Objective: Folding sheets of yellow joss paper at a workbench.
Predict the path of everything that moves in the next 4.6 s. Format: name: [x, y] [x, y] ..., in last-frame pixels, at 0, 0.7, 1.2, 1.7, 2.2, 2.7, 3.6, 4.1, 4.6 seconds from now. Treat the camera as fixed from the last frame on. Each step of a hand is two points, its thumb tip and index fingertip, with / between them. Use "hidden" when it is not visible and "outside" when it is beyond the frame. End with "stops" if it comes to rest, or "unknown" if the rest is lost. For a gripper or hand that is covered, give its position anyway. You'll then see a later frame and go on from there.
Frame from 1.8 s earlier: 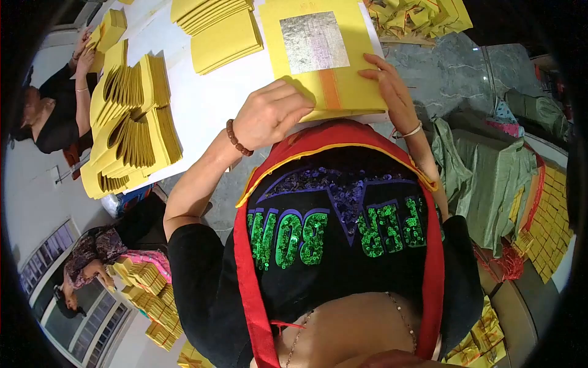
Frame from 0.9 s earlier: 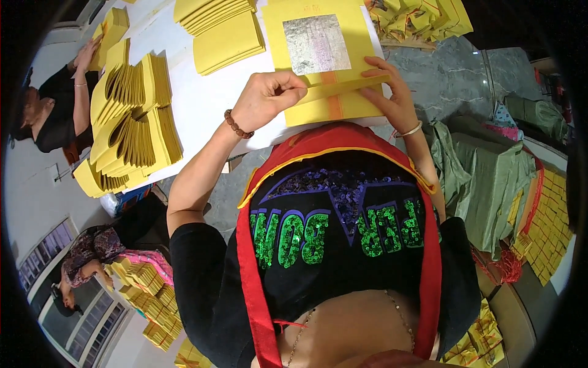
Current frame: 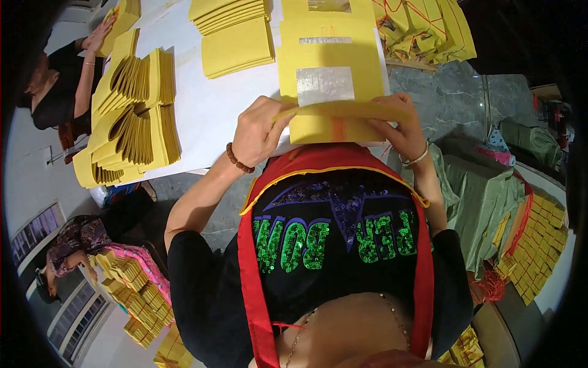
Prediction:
yellow joss paper sheaf with silver foil: [331, 87] [329, 72] [330, 71] [331, 69] [332, 75] [335, 70] [239, 47] [239, 47] [240, 43]
left hand: [289, 119]/[294, 109] [294, 78]/[294, 90] [295, 71]/[281, 50] [343, 105]/[345, 70] [324, 88]/[326, 58] [321, 94]/[336, 72] [236, 66]/[243, 45] [252, 70]/[258, 52] [247, 63]/[254, 43]
right hand: [370, 127]/[365, 116] [361, 81]/[369, 61] [359, 81]/[364, 69] [353, 87]/[359, 59] [342, 101]/[346, 65] [397, 71]/[393, 53] [393, 85]/[389, 74] [394, 87]/[392, 76] [365, 105]/[367, 91]

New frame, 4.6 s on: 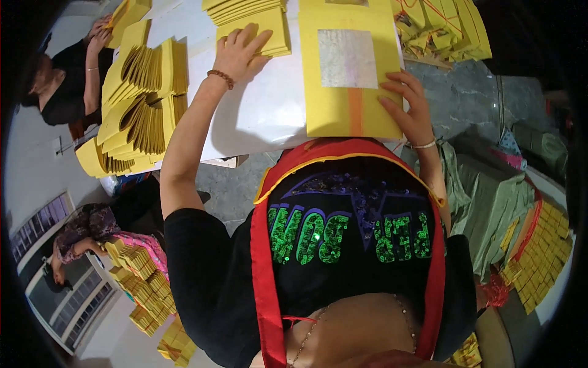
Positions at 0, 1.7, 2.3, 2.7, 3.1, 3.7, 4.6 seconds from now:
left hand: [262, 54]/[270, 33] [315, 93]/[328, 75] [315, 87]/[309, 90] [315, 77]/[309, 90] [314, 75]/[310, 87] [361, 85]/[370, 53] [351, 105]/[358, 66]
right hand: [383, 100]/[386, 86] [386, 103]/[384, 87] [383, 100]/[384, 88] [384, 90]/[411, 54] [382, 86]/[383, 72] [382, 86]/[384, 71] [363, 99]/[368, 63]

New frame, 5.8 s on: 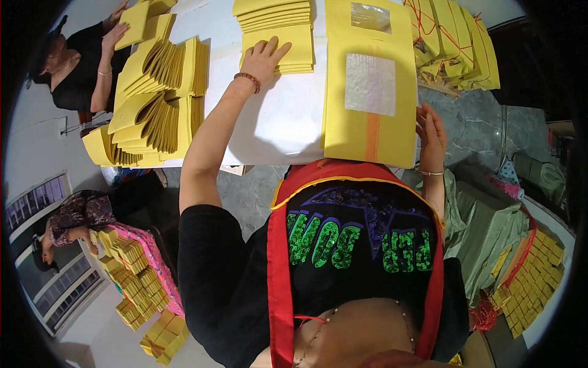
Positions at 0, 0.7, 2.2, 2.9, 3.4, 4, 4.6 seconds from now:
yellow joss paper sheaf with silver foil: [370, 97] [370, 97] [369, 93] [373, 91] [369, 120] [367, 94] [365, 93]
left hand: [273, 66]/[288, 44] [276, 71]/[286, 41] [340, 130]/[341, 132] [336, 140]/[353, 107] [330, 138]/[347, 128] [332, 101]/[331, 99] [332, 97]/[318, 72]
right hand: [428, 116]/[421, 103] [400, 134]/[401, 122] [427, 123]/[399, 119] [396, 124]/[399, 111] [399, 148]/[396, 138] [395, 109]/[402, 90] [396, 102]/[401, 88]

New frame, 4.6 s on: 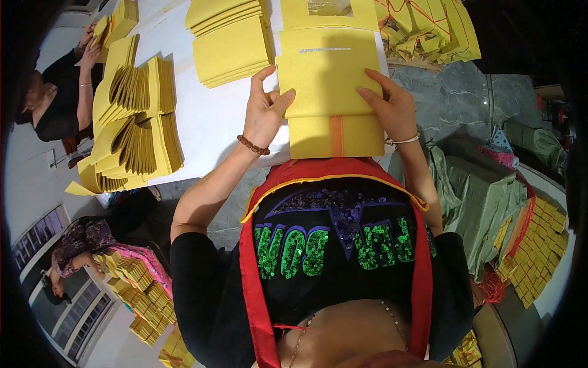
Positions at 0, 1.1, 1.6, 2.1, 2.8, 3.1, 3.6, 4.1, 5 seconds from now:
yellow joss paper sheaf with silver foil: [329, 84] [327, 86] [328, 85] [327, 81] [235, 46] [240, 47] [238, 48] stops
left hand: [292, 94]/[276, 70] [338, 104]/[345, 71] [320, 123]/[328, 93] [326, 107]/[334, 81] [231, 62]/[236, 43] [239, 69]/[243, 48] [247, 68]/[242, 49] [237, 51]/[236, 42] [311, 136]/[313, 132]
right hand: [362, 88]/[367, 72] [345, 142]/[342, 106] [339, 141]/[336, 106] [355, 82]/[359, 59] [380, 78]/[375, 62] [377, 81]/[373, 64] [368, 91]/[367, 69] [361, 107]/[360, 92] [390, 92]/[361, 91]

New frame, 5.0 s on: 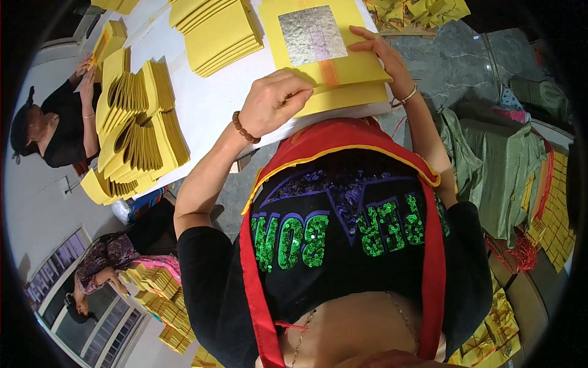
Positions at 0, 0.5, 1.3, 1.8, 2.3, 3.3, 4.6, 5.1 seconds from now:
yellow joss paper sheaf with silver foil: [318, 44] [319, 44] [319, 40] [328, 71] [321, 47] [321, 48] [300, 15] [220, 36]
left hand: [307, 94]/[308, 91] [300, 86]/[302, 89] [291, 108]/[304, 60] [294, 104]/[302, 85] [285, 70]/[288, 69] [338, 64]/[339, 35] [283, 42]/[295, 13] [217, 47]/[221, 28]
right hand: [378, 39]/[351, 47] [378, 39]/[351, 48] [358, 66]/[350, 53] [376, 91]/[364, 80] [358, 51]/[359, 32] [355, 51]/[359, 35] [382, 53]/[373, 44] [369, 63]/[362, 49]

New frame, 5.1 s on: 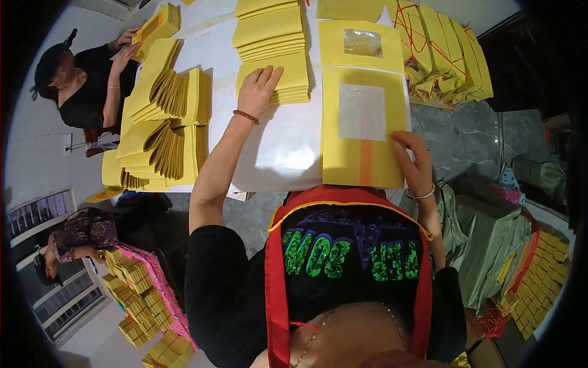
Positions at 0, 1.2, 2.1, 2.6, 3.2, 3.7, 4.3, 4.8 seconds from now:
yellow joss paper sheaf with silver foil: [363, 124] [363, 124] [366, 124] [365, 122] [364, 145] [364, 124] stops
left hand: [269, 83]/[279, 68] [278, 98]/[282, 70] [341, 167]/[342, 165] [339, 154]/[338, 152] [320, 158]/[344, 148] [329, 135]/[329, 131] [330, 132]/[318, 99] [330, 130]/[321, 103]
right hand: [398, 149]/[396, 136] [388, 159]/[389, 145] [411, 148]/[390, 146] [392, 157]/[390, 144] [391, 166]/[390, 151] [389, 146]/[390, 131] [390, 139]/[394, 121] [390, 136]/[394, 119]

